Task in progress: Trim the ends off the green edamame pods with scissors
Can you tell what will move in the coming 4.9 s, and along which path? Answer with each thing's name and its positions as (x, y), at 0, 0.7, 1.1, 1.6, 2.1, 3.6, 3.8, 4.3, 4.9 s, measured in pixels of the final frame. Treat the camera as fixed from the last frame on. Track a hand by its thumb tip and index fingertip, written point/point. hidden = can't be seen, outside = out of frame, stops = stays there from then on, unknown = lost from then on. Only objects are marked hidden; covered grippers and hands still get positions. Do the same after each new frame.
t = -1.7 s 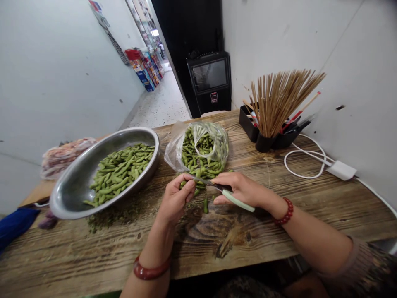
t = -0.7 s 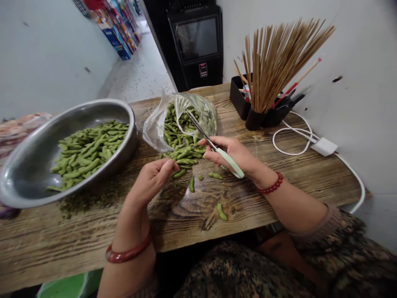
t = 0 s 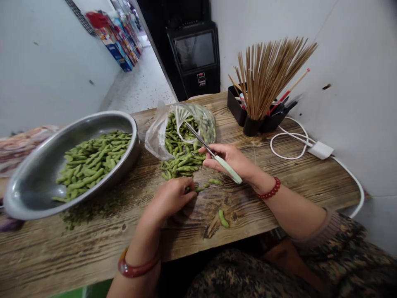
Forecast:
scissors with pale green handles: (214, 156) (206, 172) (204, 176) (204, 175) (205, 169) (203, 174) (205, 166) (208, 162) (223, 145)
handful of green edamame pods: (188, 190) (168, 173) (170, 174) (170, 175) (169, 174) (170, 176) (177, 178) (74, 154) hidden
left hand: (195, 193)/(194, 194) (180, 170)/(180, 168) (185, 172)/(185, 171) (185, 173)/(186, 173) (182, 171)/(179, 171) (184, 172)/(187, 173) (190, 173)/(194, 175) (95, 144)/(98, 159) (189, 180)/(190, 171)
right hand: (202, 164)/(200, 155) (199, 190)/(194, 168) (198, 195)/(192, 170) (199, 190)/(194, 174) (197, 182)/(196, 167) (197, 188)/(193, 172) (197, 178)/(196, 162) (197, 172)/(197, 155) (209, 146)/(209, 137)

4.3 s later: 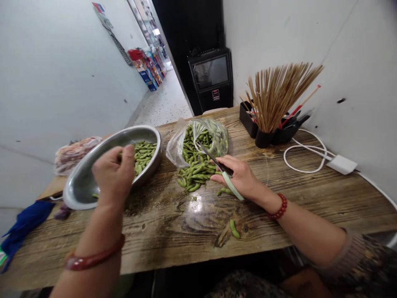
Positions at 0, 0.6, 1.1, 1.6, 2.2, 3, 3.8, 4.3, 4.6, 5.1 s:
scissors with pale green handles: (221, 170) (236, 154) (233, 157) (233, 154) (233, 156) (218, 177) (214, 178) (215, 179) (215, 178) (218, 171)
left hand: (134, 150)/(134, 162) (203, 186)/(205, 177) (209, 219)/(215, 220) (198, 176)/(198, 166) (200, 175)/(204, 169) (190, 168)/(197, 169) (201, 174)/(202, 169) (202, 175)/(203, 175) (202, 175)/(202, 175) (194, 172)/(193, 170)
right hand: (211, 178)/(212, 163) (222, 155)/(223, 147) (220, 159)/(220, 150) (222, 156)/(222, 149) (220, 158)/(220, 151) (210, 188)/(208, 168) (208, 193)/(203, 167) (208, 192)/(204, 172) (210, 190)/(204, 171) (209, 184)/(208, 166)

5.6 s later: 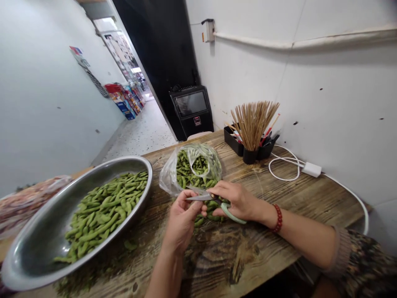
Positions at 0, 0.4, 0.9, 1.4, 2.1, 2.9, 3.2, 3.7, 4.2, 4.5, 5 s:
scissors with pale green handles: (219, 200) (222, 193) (218, 201) (219, 202) (219, 201) (218, 197) (222, 188) (223, 188) (219, 197) (218, 201) (218, 201)
left hand: (203, 199)/(197, 197) (196, 193)/(203, 195) (203, 200)/(200, 198) (205, 202)/(201, 200) (203, 201)/(201, 201) (200, 197)/(200, 198) (202, 200)/(200, 199) (204, 206)/(203, 205) (200, 197)/(200, 195) (203, 200)/(202, 198) (206, 201)/(206, 203)
right hand: (214, 216)/(206, 193) (213, 206)/(210, 187) (213, 217)/(206, 192) (213, 219)/(206, 195) (214, 214)/(208, 196) (216, 208)/(211, 193) (217, 199)/(214, 183) (216, 200)/(213, 184) (215, 214)/(209, 191) (216, 217)/(208, 193) (215, 217)/(209, 196)

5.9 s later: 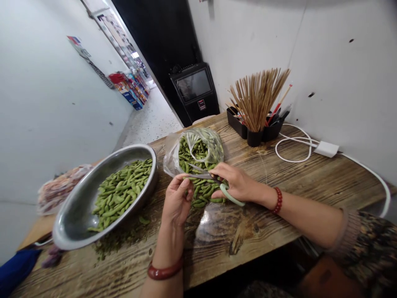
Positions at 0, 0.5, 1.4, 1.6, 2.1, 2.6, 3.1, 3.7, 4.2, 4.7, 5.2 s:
handful of green edamame pods: (187, 185) (190, 185) (186, 185) (194, 186) (201, 189) (191, 182) (190, 187) (189, 188) stops
left hand: (191, 180)/(188, 177) (193, 180)/(191, 179) (186, 177)/(189, 177) (200, 181)/(201, 183) (208, 191)/(209, 190) (197, 182)/(197, 180) (201, 183)/(199, 180) (201, 184)/(202, 184) (196, 181)/(194, 179) (194, 180)/(191, 180) (197, 182)/(194, 182)
right hand: (212, 199)/(207, 175) (212, 201)/(206, 177) (214, 189)/(210, 173) (213, 186)/(212, 170) (213, 188)/(210, 172) (213, 191)/(209, 173) (213, 201)/(205, 177) (213, 197)/(208, 181) (212, 193)/(209, 174) (212, 200)/(207, 175) (211, 200)/(207, 178)

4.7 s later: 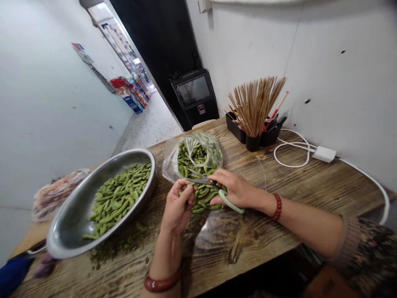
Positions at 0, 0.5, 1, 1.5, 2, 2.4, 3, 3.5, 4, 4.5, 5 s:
handful of green edamame pods: (185, 191) (186, 193) (182, 195) (194, 194) (192, 192) (198, 194) (188, 189) (187, 191) (191, 192) (184, 193) (183, 192)
left hand: (193, 186)/(191, 185) (196, 187)/(194, 187) (183, 181)/(183, 186) (204, 192)/(205, 190) (200, 190)/(201, 192) (204, 194)/(206, 192) (196, 187)/(196, 185) (198, 187)/(197, 184) (201, 189)/(201, 186) (196, 186)/(194, 185) (191, 186)/(188, 183)
right hand: (212, 206)/(207, 180) (211, 206)/(207, 183) (212, 197)/(209, 180) (212, 194)/(210, 177) (212, 194)/(210, 178) (212, 194)/(209, 178) (212, 195)/(209, 178) (213, 207)/(206, 183) (212, 209)/(206, 186) (213, 199)/(209, 183) (212, 206)/(206, 182)

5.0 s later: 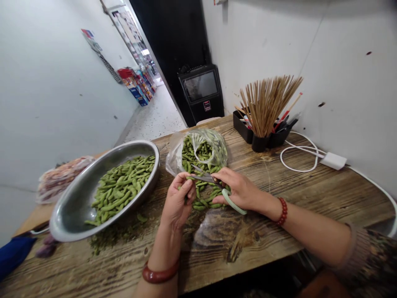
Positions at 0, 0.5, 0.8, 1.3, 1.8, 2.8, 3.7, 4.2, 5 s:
handful of green edamame pods: (185, 187) (189, 187) (184, 188) (191, 193) (196, 193) (180, 187) (187, 187) (190, 187) (186, 189)
left hand: (195, 181)/(191, 178) (198, 181)/(195, 178) (187, 178)/(186, 176) (196, 194)/(201, 190) (199, 194)/(204, 191) (196, 183)/(195, 180) (198, 184)/(198, 184) (204, 185)/(205, 184) (201, 186)/(202, 188)
right hand: (214, 203)/(209, 179) (213, 201)/(211, 181) (214, 200)/(211, 183) (215, 194)/(213, 178) (215, 195)/(212, 180) (219, 195)/(210, 179) (218, 197)/(212, 185) (216, 200)/(211, 184) (216, 201)/(211, 188)

